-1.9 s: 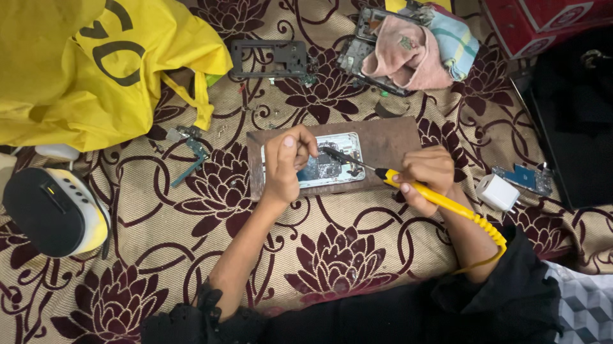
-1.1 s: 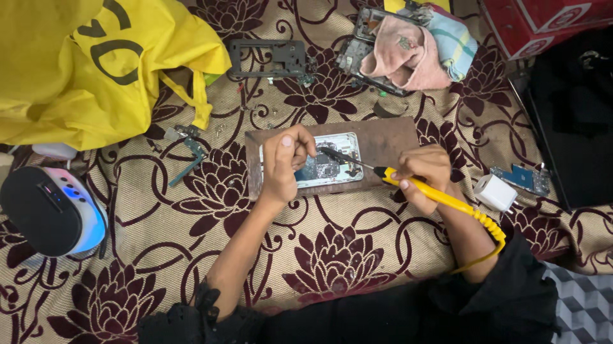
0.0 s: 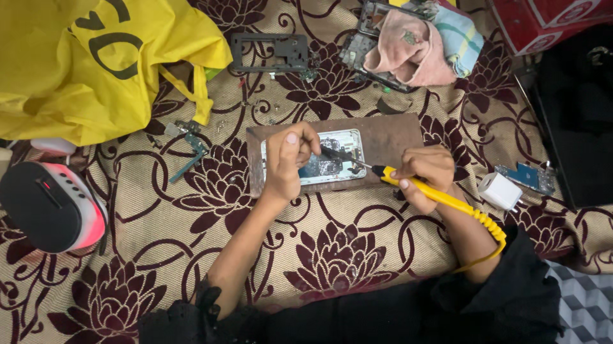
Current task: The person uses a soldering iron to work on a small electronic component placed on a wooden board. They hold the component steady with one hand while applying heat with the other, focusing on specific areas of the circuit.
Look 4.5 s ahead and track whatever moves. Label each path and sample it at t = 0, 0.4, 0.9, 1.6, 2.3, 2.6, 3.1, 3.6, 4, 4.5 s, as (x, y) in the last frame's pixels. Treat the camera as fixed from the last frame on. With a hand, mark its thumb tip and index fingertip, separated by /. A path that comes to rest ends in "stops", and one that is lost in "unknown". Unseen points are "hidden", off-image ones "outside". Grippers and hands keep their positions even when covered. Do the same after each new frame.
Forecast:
left hand: (292, 135)/(314, 152) (295, 136)/(316, 154) (294, 137)/(317, 154) (295, 137)/(317, 155) (296, 140)/(319, 156) (300, 139)/(321, 156) stops
right hand: (404, 180)/(404, 177) (400, 179)/(401, 176) (400, 179)/(403, 178) (411, 175)/(409, 171) (407, 171)/(408, 169) (406, 172)/(408, 170) (411, 167)/(410, 166) (409, 169)/(408, 168) (404, 175)/(403, 172) (406, 176)/(407, 173)

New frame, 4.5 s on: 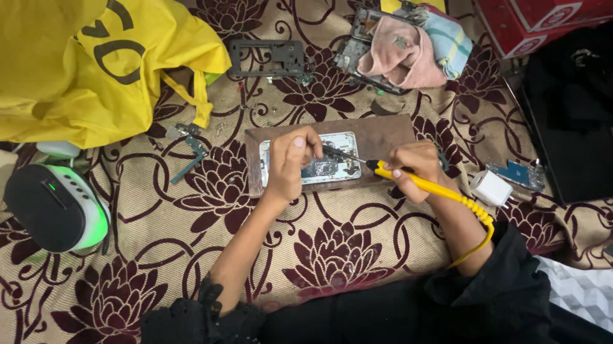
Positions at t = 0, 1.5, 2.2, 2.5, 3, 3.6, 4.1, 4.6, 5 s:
yellow soldering iron: (408, 178) (405, 183) (408, 182) (407, 181) (406, 182) (405, 183) (409, 179) (405, 183) (399, 189)
left hand: (298, 138)/(318, 156) (298, 140)/(318, 157) (297, 142)/(318, 158) (298, 141)/(318, 158) (300, 144)/(321, 159) (305, 151)/(323, 159) (306, 150)/(325, 159) (301, 147)/(322, 158) (301, 148)/(320, 158)
right hand: (398, 172)/(400, 170) (393, 187)/(402, 182) (401, 183)/(402, 179) (398, 179)/(400, 178) (398, 179)/(399, 176) (396, 180)/(398, 177) (400, 175)/(400, 171) (396, 178)/(398, 177) (391, 189)/(397, 185)

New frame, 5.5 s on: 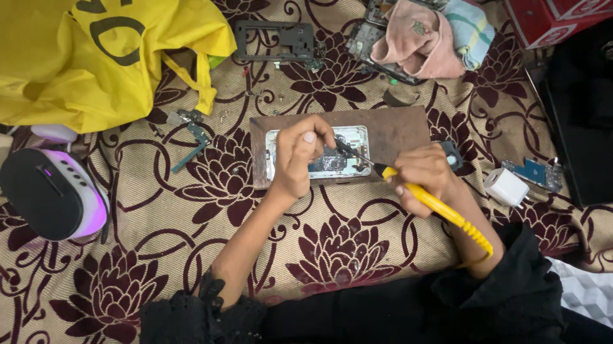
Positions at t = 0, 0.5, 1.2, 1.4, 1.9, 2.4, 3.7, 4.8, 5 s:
yellow soldering iron: (411, 188) (426, 175) (420, 180) (421, 179) (425, 174) (422, 177) (422, 176) (429, 172) (427, 176)
right hand: (403, 189)/(406, 183) (420, 172)/(415, 167) (413, 179)/(415, 175) (413, 177)/(418, 175) (417, 171)/(413, 165) (416, 172)/(412, 168) (415, 171)/(413, 168) (422, 167)/(418, 164) (420, 170)/(419, 168)

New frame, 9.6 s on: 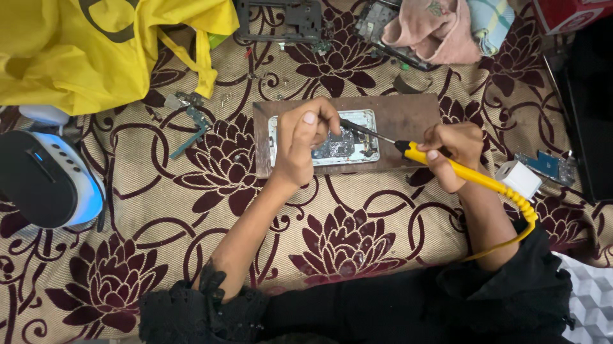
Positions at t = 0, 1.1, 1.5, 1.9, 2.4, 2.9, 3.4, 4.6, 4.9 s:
right hand: (434, 151)/(434, 150) (427, 152)/(426, 153) (429, 152)/(429, 152) (428, 154)/(427, 154) (425, 160)/(424, 159) (424, 163)/(426, 162) (423, 154)/(422, 155) (427, 153)/(426, 153) (429, 156)/(430, 156)

